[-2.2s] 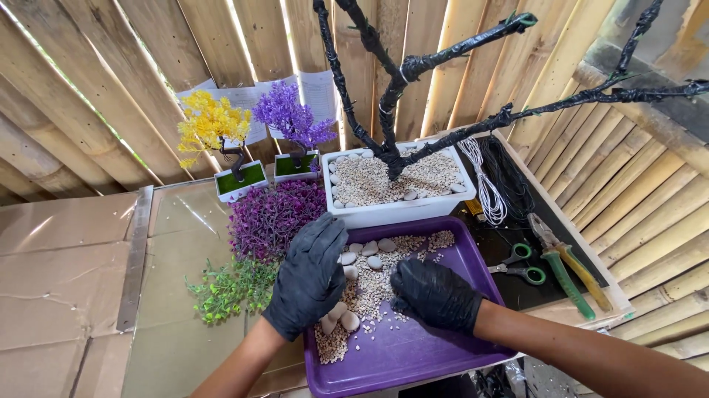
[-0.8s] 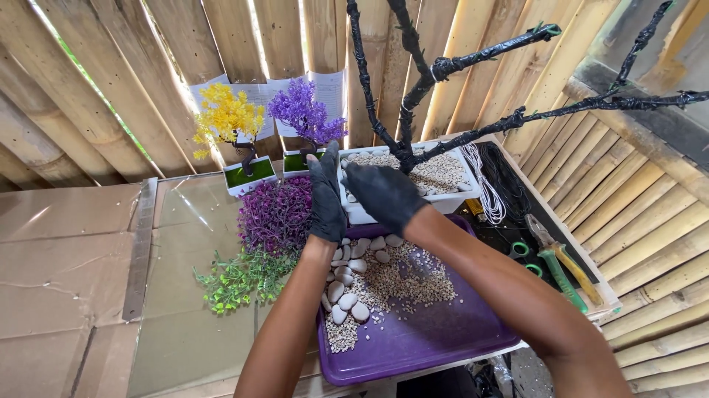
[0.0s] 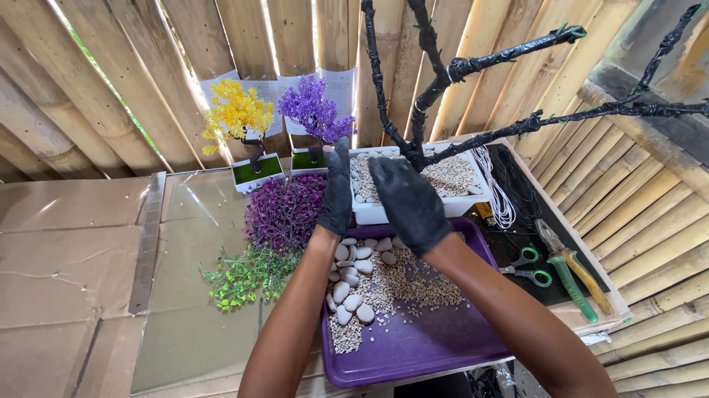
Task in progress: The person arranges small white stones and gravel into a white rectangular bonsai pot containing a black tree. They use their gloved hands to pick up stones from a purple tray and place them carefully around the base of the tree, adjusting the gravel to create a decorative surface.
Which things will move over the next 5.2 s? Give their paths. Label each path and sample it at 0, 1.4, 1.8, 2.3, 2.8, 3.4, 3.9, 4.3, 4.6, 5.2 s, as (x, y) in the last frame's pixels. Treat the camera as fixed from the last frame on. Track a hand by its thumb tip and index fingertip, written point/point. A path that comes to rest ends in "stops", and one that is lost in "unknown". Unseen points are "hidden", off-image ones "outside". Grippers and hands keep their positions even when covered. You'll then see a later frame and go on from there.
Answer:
left hand: (324, 145)/(342, 134) (376, 183)/(369, 144) (385, 211)/(378, 163) (382, 199)/(378, 156) (380, 209)/(376, 162) (380, 200)/(377, 156) (376, 185)/(377, 146) (375, 188)/(378, 153) (372, 181)/(371, 148) (373, 182)/(371, 144)
right hand: (382, 186)/(371, 164) (448, 225)/(445, 218) (451, 227)/(452, 221) stops

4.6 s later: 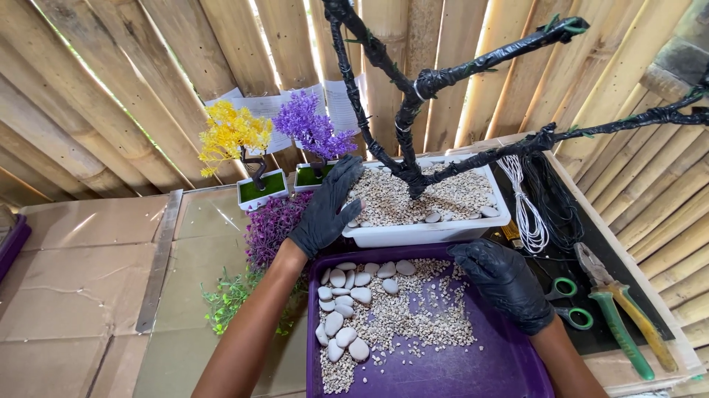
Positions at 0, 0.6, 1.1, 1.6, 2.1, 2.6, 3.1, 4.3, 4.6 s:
left hand: (366, 201)/(366, 165) (366, 203)/(363, 162) (364, 196)/(361, 154) (363, 197)/(365, 159) (367, 210)/(361, 163) (365, 203)/(369, 169) (357, 195)/(361, 166) (380, 245)/(380, 192) (376, 251)/(376, 200)

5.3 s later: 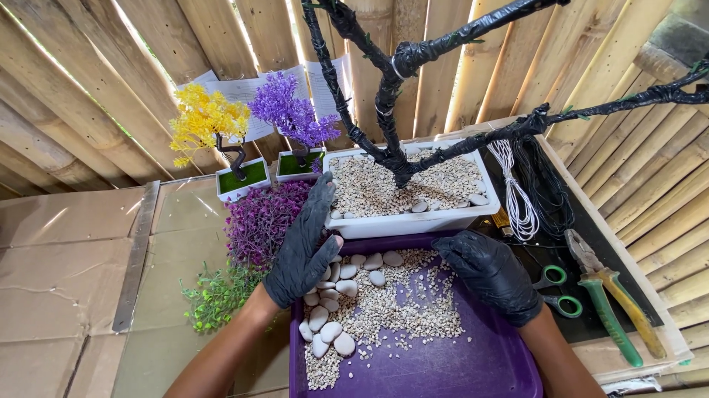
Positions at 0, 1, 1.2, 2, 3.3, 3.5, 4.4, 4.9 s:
left hand: (344, 233)/(338, 183) (347, 240)/(345, 193) (347, 237)/(335, 187) (366, 241)/(366, 189) (384, 234)/(375, 171) (388, 237)/(375, 170) (395, 230)/(384, 163) (372, 235)/(349, 166)
right hand: (438, 249)/(436, 246) (440, 249)/(434, 246) (440, 247)/(436, 245) (438, 248)/(434, 244) (439, 249)/(434, 244) (438, 249)/(434, 244) (437, 248)/(435, 242) (400, 317)/(394, 267)

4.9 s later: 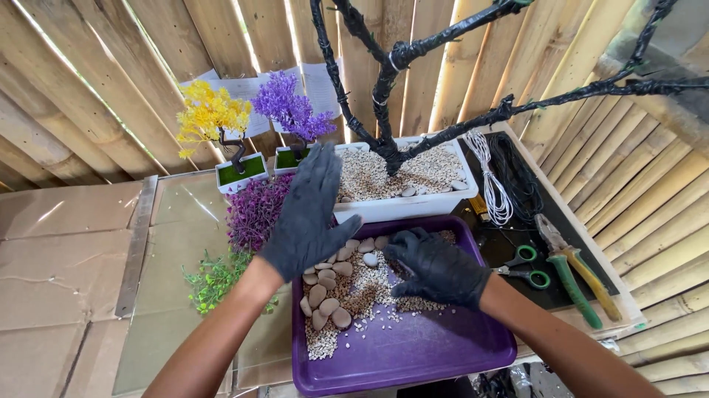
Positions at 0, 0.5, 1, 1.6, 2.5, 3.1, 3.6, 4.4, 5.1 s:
oval white stone: (382, 242) (382, 242) (382, 242) (382, 242) (382, 242) (382, 242) (382, 242) (381, 269) (477, 162)
left hand: (366, 218)/(345, 156) (339, 279)/(343, 252) (340, 282)/(348, 259) (332, 277)/(343, 257) (331, 276)/(343, 255) (331, 275)/(342, 257) (312, 266)/(324, 252) (317, 275)/(320, 258) (319, 273)/(320, 255)
right hand: (391, 296)/(384, 252) (364, 316)/(358, 286) (352, 319)/(354, 308) (349, 317)/(368, 311) (392, 268)/(399, 281) (389, 286)/(403, 287) (368, 297)/(369, 283) (384, 267)/(381, 267) (468, 162)/(483, 176)

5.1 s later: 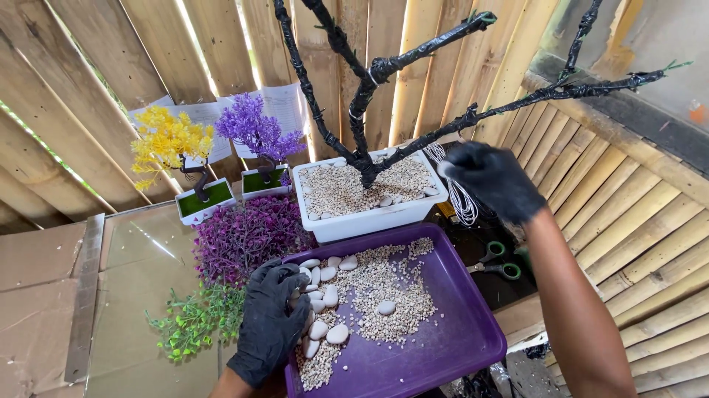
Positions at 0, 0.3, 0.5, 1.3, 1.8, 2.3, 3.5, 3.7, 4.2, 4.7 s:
flat pale stone: (348, 263) (348, 263) (348, 263) (348, 263) (346, 269) (396, 248) hidden hidden hidden hidden
left hand: (305, 297)/(304, 278) (303, 297)/(302, 276) (303, 297)/(303, 276) (304, 297)/(304, 279) (305, 296)/(316, 270) (307, 294)/(309, 272) (306, 294)/(310, 269) (306, 295)/(310, 269) (308, 293)/(316, 273) (306, 300)/(306, 302)
right hand: (441, 169)/(456, 181) (407, 147)/(410, 145) (412, 151)/(408, 149) (418, 146)/(417, 147) (350, 266)/(347, 265) (402, 251)/(383, 247) (389, 153)/(380, 157) (386, 153)/(385, 157) (385, 159)/(379, 157) (340, 273)/(331, 274)

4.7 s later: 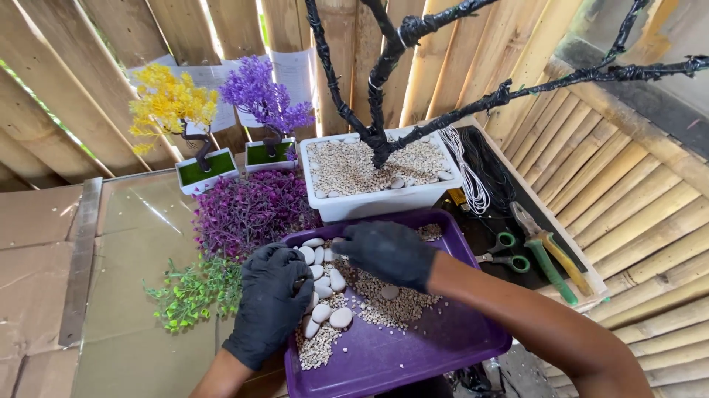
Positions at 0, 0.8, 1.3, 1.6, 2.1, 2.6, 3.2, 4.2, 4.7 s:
small white stone: hidden (374, 282) (383, 266) (449, 150) (433, 142) hidden hidden hidden hidden
smooth white stone: hidden (313, 242) (313, 242) (313, 242) (313, 242) (313, 242) (313, 242) (306, 264) (440, 174)
left hand: (309, 279)/(309, 281) (295, 267)/(300, 255) (295, 270)/(301, 257) (295, 269)/(299, 257) (299, 272)/(302, 259) (299, 272)/(303, 261) (299, 271)/(302, 260) (303, 272)/(309, 261) (301, 273)/(302, 262)
right hand: (346, 253)/(336, 254) (373, 280)/(376, 286) (383, 266)/(381, 273) (449, 153)/(455, 155) (434, 141)/(428, 130) (429, 147)/(425, 145) (416, 147)/(409, 138) (301, 254)/(302, 259) (439, 178)/(432, 167)

